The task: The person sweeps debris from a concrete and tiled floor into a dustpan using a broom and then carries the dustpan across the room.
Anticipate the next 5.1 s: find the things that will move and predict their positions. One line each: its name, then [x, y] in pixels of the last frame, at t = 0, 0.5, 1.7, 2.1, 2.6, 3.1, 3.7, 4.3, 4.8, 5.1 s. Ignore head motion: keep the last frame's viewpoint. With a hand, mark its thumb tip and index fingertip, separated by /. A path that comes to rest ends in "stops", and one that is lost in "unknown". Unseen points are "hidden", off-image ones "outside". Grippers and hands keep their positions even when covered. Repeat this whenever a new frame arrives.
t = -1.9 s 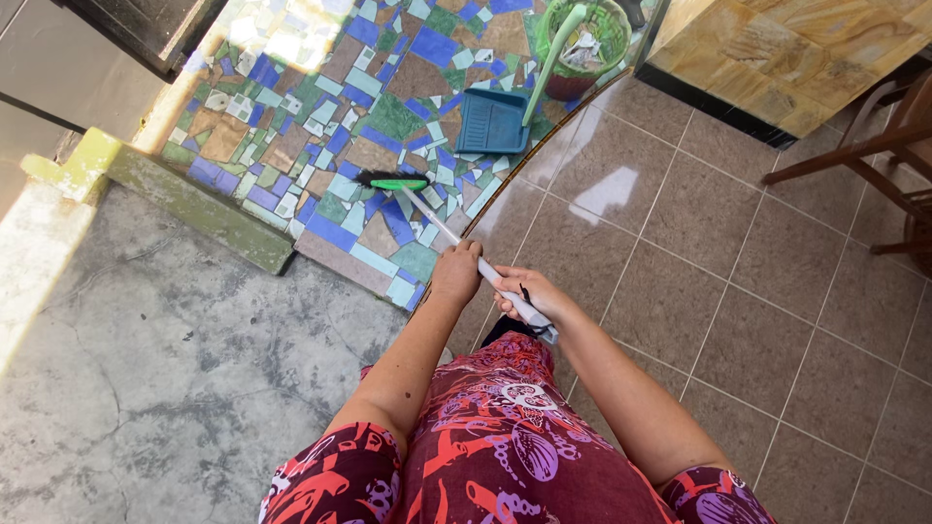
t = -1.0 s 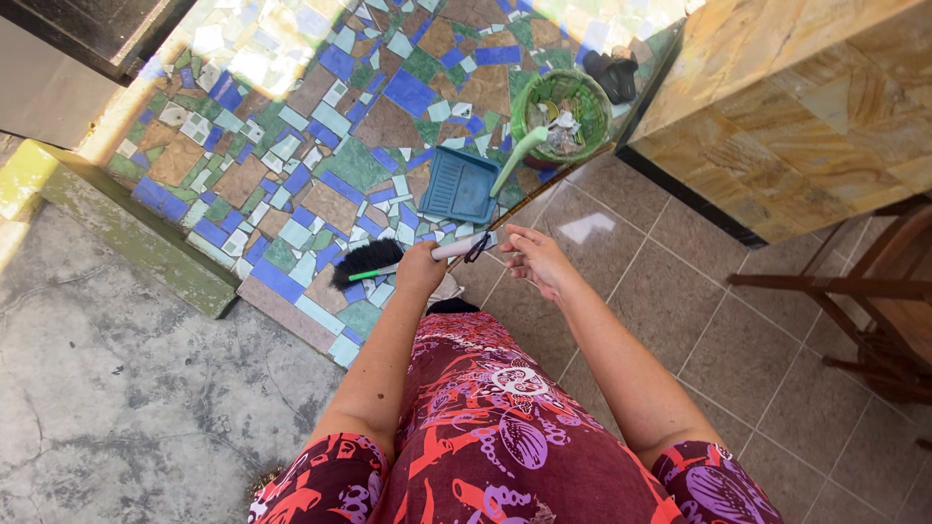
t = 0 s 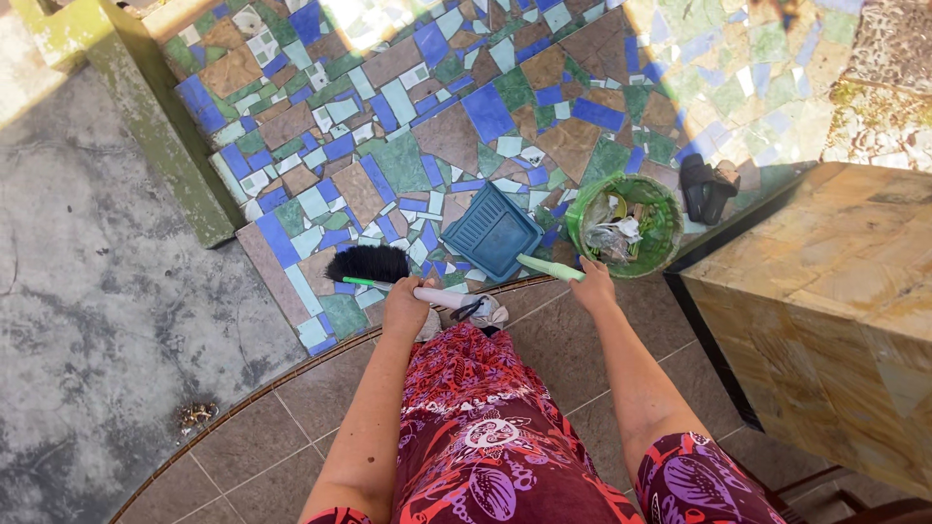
broom with white handle and green head: [400, 288] [366, 311] outside outside outside outside outside outside outside outside
blue dustpan with long green handle: [494, 233] [488, 234] [300, 355] [244, 395] [177, 428] [84, 473] [35, 500] outside outside outside
left hand: [431, 281]/[423, 288] [378, 302]/[371, 303] outside outside outside outside outside outside outside outside
right hand: [570, 280]/[582, 253] [547, 272]/[548, 255] [282, 431]/[281, 414] [167, 477]/[166, 462] outside/[26, 516] outside outside outside outside outside

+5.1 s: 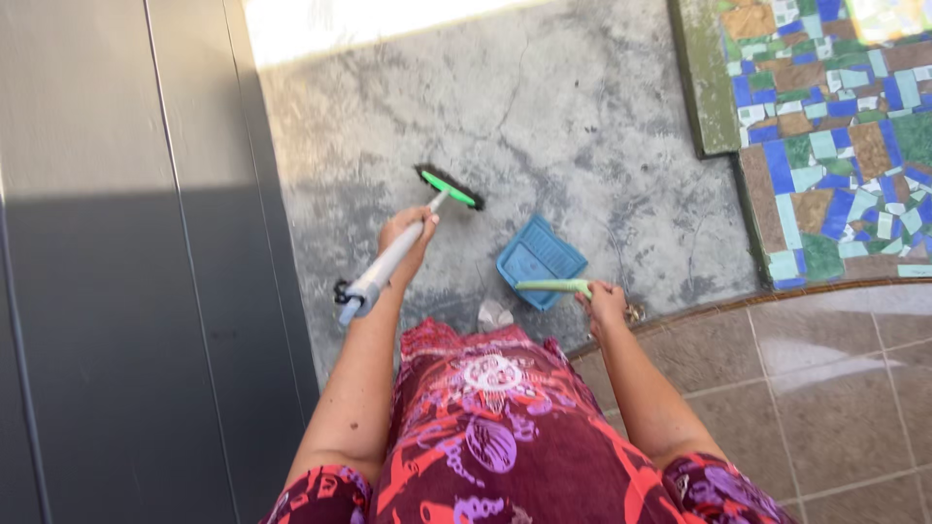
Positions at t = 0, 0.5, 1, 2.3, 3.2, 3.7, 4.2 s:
broom with white handle and green head: [418, 227] [451, 130] [493, 124] [554, 273] [616, 274] [641, 319] [608, 326]
blue dustpan with long green handle: [540, 263] [538, 249] [532, 241] [532, 241] [547, 242] [580, 240] [601, 249]
left hand: [434, 220]/[430, 217] [469, 130]/[466, 127] [514, 126]/[512, 122] [537, 276]/[550, 228] [512, 246]/[512, 230] [554, 238]/[564, 225] [591, 233]/[601, 224]
right hand: [590, 280]/[597, 279] [558, 252]/[560, 250] [521, 241]/[526, 242] [552, 271]/[544, 274] [585, 362]/[599, 358] [571, 394]/[592, 391] [514, 375]/[534, 380]

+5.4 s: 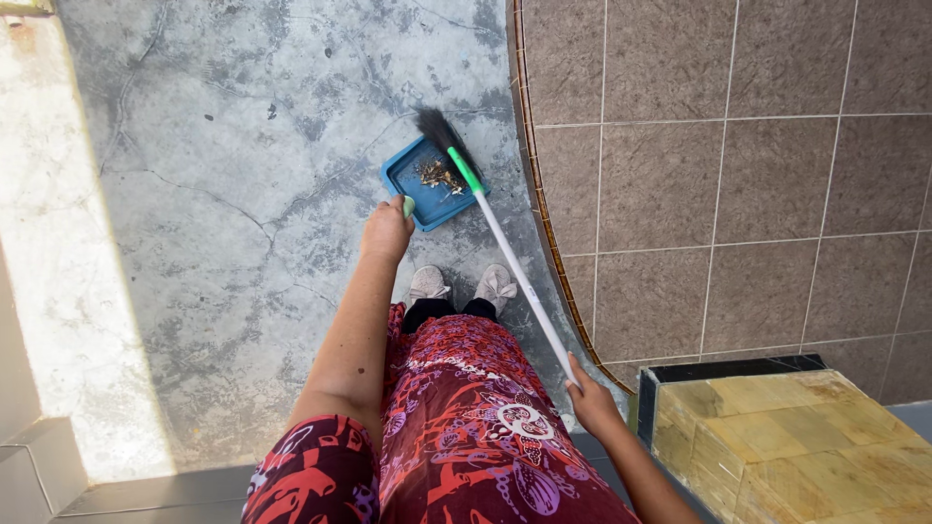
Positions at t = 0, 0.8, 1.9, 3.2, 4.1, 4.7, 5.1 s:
broom with white handle and green head: [502, 243] [508, 235] [501, 254] [476, 276] [465, 279] [437, 318] [434, 334]
blue dustpan with long green handle: [431, 182] [413, 199] [394, 224] [368, 274] [341, 306] [333, 324] [323, 340]
small pile of brown debris: [440, 176] [420, 197] [402, 221] [380, 261] [359, 293] [350, 306] [340, 323]
left hand: [407, 219]/[399, 201] [384, 241]/[376, 224] [376, 272]/[365, 256] [343, 326]/[330, 312] [319, 361]/[307, 346] [314, 375]/[301, 361] [313, 389]/[300, 374]
right hand: [566, 383]/[570, 353] [578, 365]/[580, 334] [574, 344]/[569, 318] [575, 382]/[567, 350] [557, 372]/[551, 342] [554, 411]/[544, 379] [529, 395]/[518, 369]

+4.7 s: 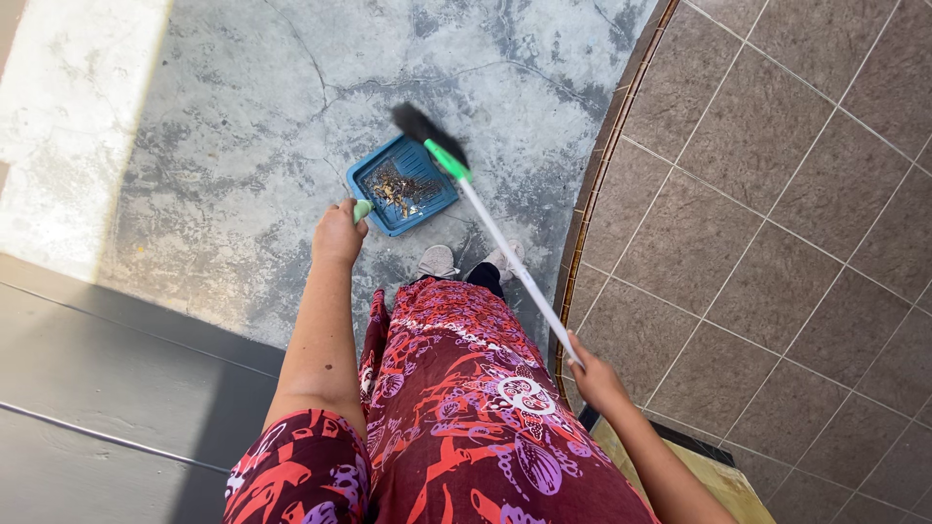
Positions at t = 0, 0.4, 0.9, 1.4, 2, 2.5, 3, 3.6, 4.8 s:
broom with white handle and green head: [495, 233] [476, 251] [471, 241] [478, 230] [449, 246] [504, 233] [475, 266] [488, 262] [566, 307]
blue dustpan with long green handle: [400, 185] [382, 196] [370, 200] [375, 210] [287, 242] [284, 219] [323, 191] [303, 189] [394, 177]
small pile of brown debris: [398, 191] [378, 203] [368, 206] [376, 217] [294, 245] [294, 224] [333, 196] [317, 196] [400, 185]
left hand: [361, 221]/[354, 202] [351, 234]/[344, 215] [339, 253]/[322, 236] [341, 299]/[330, 295] [295, 364]/[282, 374] [288, 348]/[274, 359] [298, 322]/[282, 328] [285, 321]/[276, 329] [312, 273]/[292, 280]
right hand: [566, 364]/[567, 333] [541, 344]/[538, 318] [550, 372]/[553, 340] [536, 352]/[539, 322] [501, 333]/[501, 308] [548, 315]/[551, 287] [533, 347]/[530, 318] [535, 351]/[537, 316] [553, 378]/[566, 351]

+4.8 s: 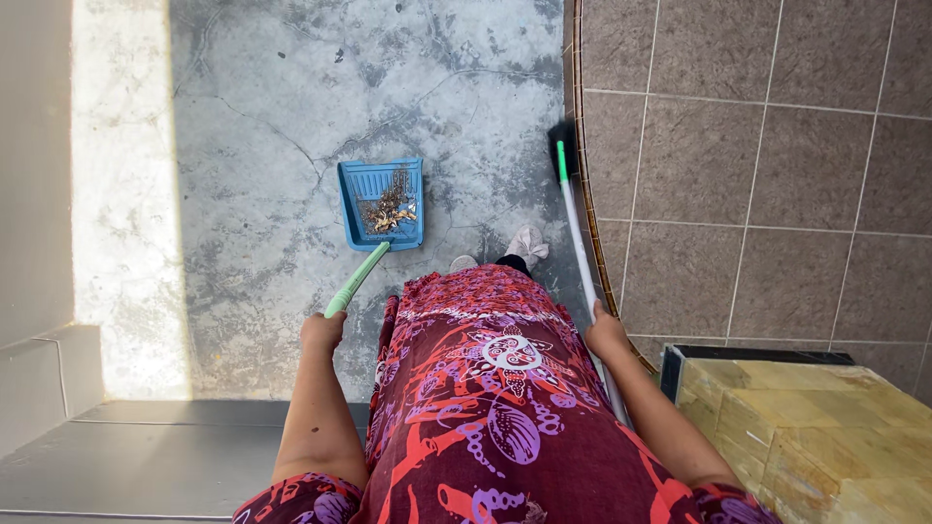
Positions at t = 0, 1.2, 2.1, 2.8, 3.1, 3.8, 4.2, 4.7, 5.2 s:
broom with white handle and green head: [580, 255] [576, 226] [611, 69] [597, 181] [558, 222] [556, 220] [562, 220] [547, 225] [554, 249]
blue dustpan with long green handle: [382, 205] [406, 204] [433, 176] [438, 172] [413, 187] [400, 208] [415, 202] [411, 202] [403, 202]
small pile of brown debris: [389, 210] [409, 210] [438, 180] [443, 178] [416, 193] [403, 213] [418, 207] [414, 208] [405, 207]
left hand: [344, 312]/[332, 326] [351, 308]/[333, 316] [421, 295]/[398, 309] [392, 279]/[369, 286] [348, 283]/[328, 286] [331, 293]/[310, 295] [340, 290]/[320, 291] [341, 294]/[320, 297] [334, 292]/[313, 295]
right hand: [594, 324]/[598, 295] [587, 291]/[592, 265] [622, 111]/[620, 91] [621, 269]/[621, 245] [578, 332]/[580, 306] [567, 330]/[574, 302] [573, 312]/[578, 284] [556, 309]/[560, 285] [555, 321]/[560, 297]

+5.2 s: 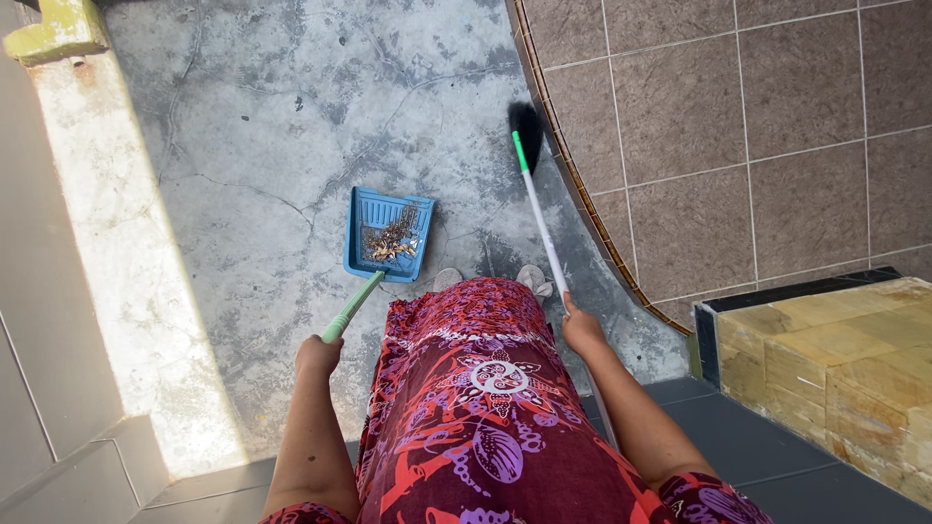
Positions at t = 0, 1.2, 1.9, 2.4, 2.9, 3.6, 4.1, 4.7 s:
broom with white handle and green head: [548, 245] [539, 204] [501, 187] [499, 199] [495, 169] [544, 171] [557, 182] [513, 106]
blue dustpan with long green handle: [389, 234] [371, 255] [366, 254] [360, 247] [373, 245] [377, 257] [381, 256] [411, 224]
small pile of brown debris: [392, 239] [375, 259] [370, 260] [365, 252] [379, 250] [383, 259] [387, 258] [416, 229]
left hand: [342, 339]/[324, 346] [327, 354]/[311, 359] [330, 354]/[317, 357] [348, 345]/[334, 351] [387, 356]/[373, 369] [413, 364]/[402, 381] [418, 363]/[407, 379] [412, 315]/[399, 322]
right hand: [566, 317]/[566, 291] [563, 289]/[564, 260] [541, 282]/[547, 253] [576, 268]/[557, 247] [571, 227]/[560, 203] [633, 220]/[618, 194] [624, 214]/[608, 194] [611, 168]/[591, 145]

